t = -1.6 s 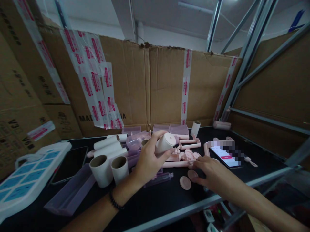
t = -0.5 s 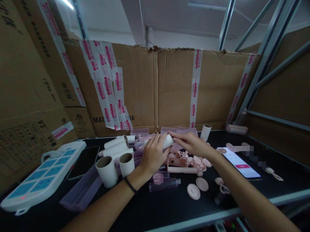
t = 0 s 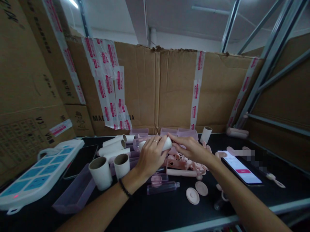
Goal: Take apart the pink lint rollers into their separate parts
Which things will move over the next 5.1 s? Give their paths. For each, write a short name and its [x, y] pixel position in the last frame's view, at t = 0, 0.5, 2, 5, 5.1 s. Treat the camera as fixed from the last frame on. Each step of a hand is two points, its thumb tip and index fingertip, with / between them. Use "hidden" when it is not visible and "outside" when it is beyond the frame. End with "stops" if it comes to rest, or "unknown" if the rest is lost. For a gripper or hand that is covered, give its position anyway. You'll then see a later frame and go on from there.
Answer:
white lint roll: [164, 144] [165, 145] [161, 141] [146, 150] [146, 150]
round pink end cap: [170, 142] [170, 143] [191, 150] hidden hidden
pink roller frame: [238, 152] [238, 152] [238, 152] hidden [228, 127]
translucent purple roller handle: [258, 168] [258, 168] [258, 168] hidden [248, 151]
pink heart-loop handle cap: [275, 180] [275, 180] [275, 180] hidden [246, 173]
left hand: [167, 148]/[168, 137] [168, 149]/[168, 137] [163, 145]/[157, 137] [177, 168]/[182, 169] [180, 167]/[185, 166]
right hand: [174, 146]/[164, 136] [171, 149]/[165, 134] [191, 152]/[191, 153] unknown

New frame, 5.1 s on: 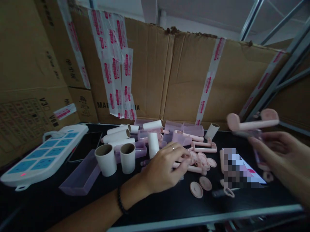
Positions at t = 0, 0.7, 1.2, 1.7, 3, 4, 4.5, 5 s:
pink roller frame: [253, 123] [189, 139] [182, 149] [174, 146] [188, 152] [192, 156] [197, 155] [201, 165]
translucent purple roller handle: [259, 151] [176, 153] hidden hidden [177, 153] [181, 151] [183, 151] [179, 163]
clear-handled screwdriver: [221, 193] [221, 193] [221, 193] [222, 194] [282, 158] [266, 152] [269, 161] [264, 152]
left hand: [189, 161]/[195, 160] [183, 147]/[187, 148] [179, 156]/[177, 148] [180, 148]/[174, 138] [178, 158]/[184, 137] [190, 169]/[186, 158] [185, 163]/[191, 142] [197, 177]/[194, 168]
right hand: [253, 143]/[257, 142] [219, 158]/[237, 142] [220, 141]/[218, 128] [227, 192]/[217, 188] outside/[309, 167] [277, 155]/[266, 149] [274, 160]/[273, 157] [275, 153]/[261, 151]

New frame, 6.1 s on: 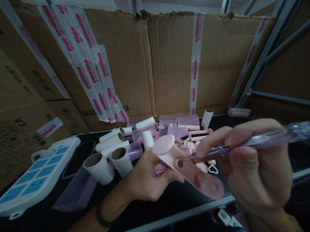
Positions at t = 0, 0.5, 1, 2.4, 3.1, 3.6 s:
pink roller frame: [186, 167] [184, 161] [181, 159] [183, 159] [185, 163] [186, 161]
clear-handled screwdriver: [237, 148] [245, 164] [251, 197] [243, 176] [220, 129] hidden
left hand: [193, 183]/[184, 175] [191, 175]/[190, 169] [189, 171]/[186, 166] [192, 170]/[193, 165] [194, 178]/[190, 172] [196, 175]/[194, 176]
right hand: [242, 149]/[231, 147] [232, 172]/[221, 161] [234, 187]/[222, 176] [234, 188]/[207, 170] [221, 125]/[214, 127] unknown

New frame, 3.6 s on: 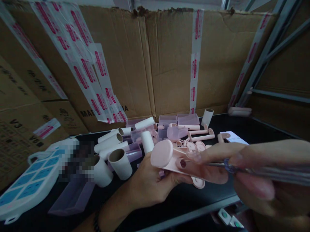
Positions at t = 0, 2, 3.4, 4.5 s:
pink roller frame: [186, 164] [179, 173] [187, 177] [190, 180]
clear-handled screwdriver: hidden [258, 157] [248, 149] [226, 137]
left hand: [197, 180]/[195, 180] [187, 171]/[181, 160] [190, 197]/[194, 177] [204, 205]/[188, 190]

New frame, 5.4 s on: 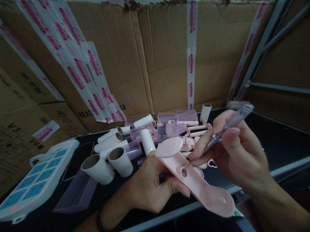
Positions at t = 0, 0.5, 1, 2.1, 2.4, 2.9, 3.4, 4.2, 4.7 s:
pink roller frame: [190, 176] [183, 162] [176, 146] [218, 147] stops
translucent purple roller handle: hidden [168, 172] [160, 156] [166, 131] [174, 138] [170, 143] [170, 148] hidden hidden
pink heart-loop handle cap: hidden hidden hidden [196, 128] [199, 139] [177, 141] [176, 147] [178, 148] [178, 149]
clear-handled screwdriver: [223, 132] [217, 125] [211, 119] [226, 134] [215, 128] [191, 135] [195, 157] [198, 151] [200, 159]
left hand: [202, 196]/[186, 187] [201, 189]/[191, 183] [184, 157]/[183, 150] [162, 131]/[156, 130] [169, 139]/[168, 136] [169, 145]/[168, 142] [181, 152]/[169, 148] [179, 151]/[174, 150] [186, 159]/[175, 153]

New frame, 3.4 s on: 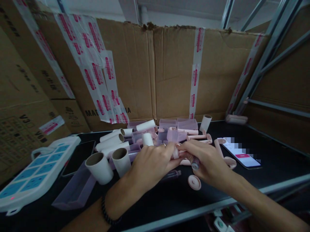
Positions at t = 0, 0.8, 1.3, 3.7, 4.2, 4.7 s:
translucent purple roller handle: [171, 153] hidden hidden [150, 163] stops
clear-handled screwdriver: [195, 163] [198, 157] [200, 165] [254, 136] hidden hidden
translucent purple roller handle: [171, 175] hidden hidden hidden [178, 196] [174, 195]
left hand: [181, 158]/[171, 153] [180, 156]/[175, 155] [187, 164]/[176, 157] [197, 204]/[190, 162] [186, 211]/[193, 181] [161, 205]/[174, 182]
right hand: [193, 160]/[183, 160] [190, 155]/[184, 159] [193, 158]/[187, 162] [252, 137]/[254, 140] unknown

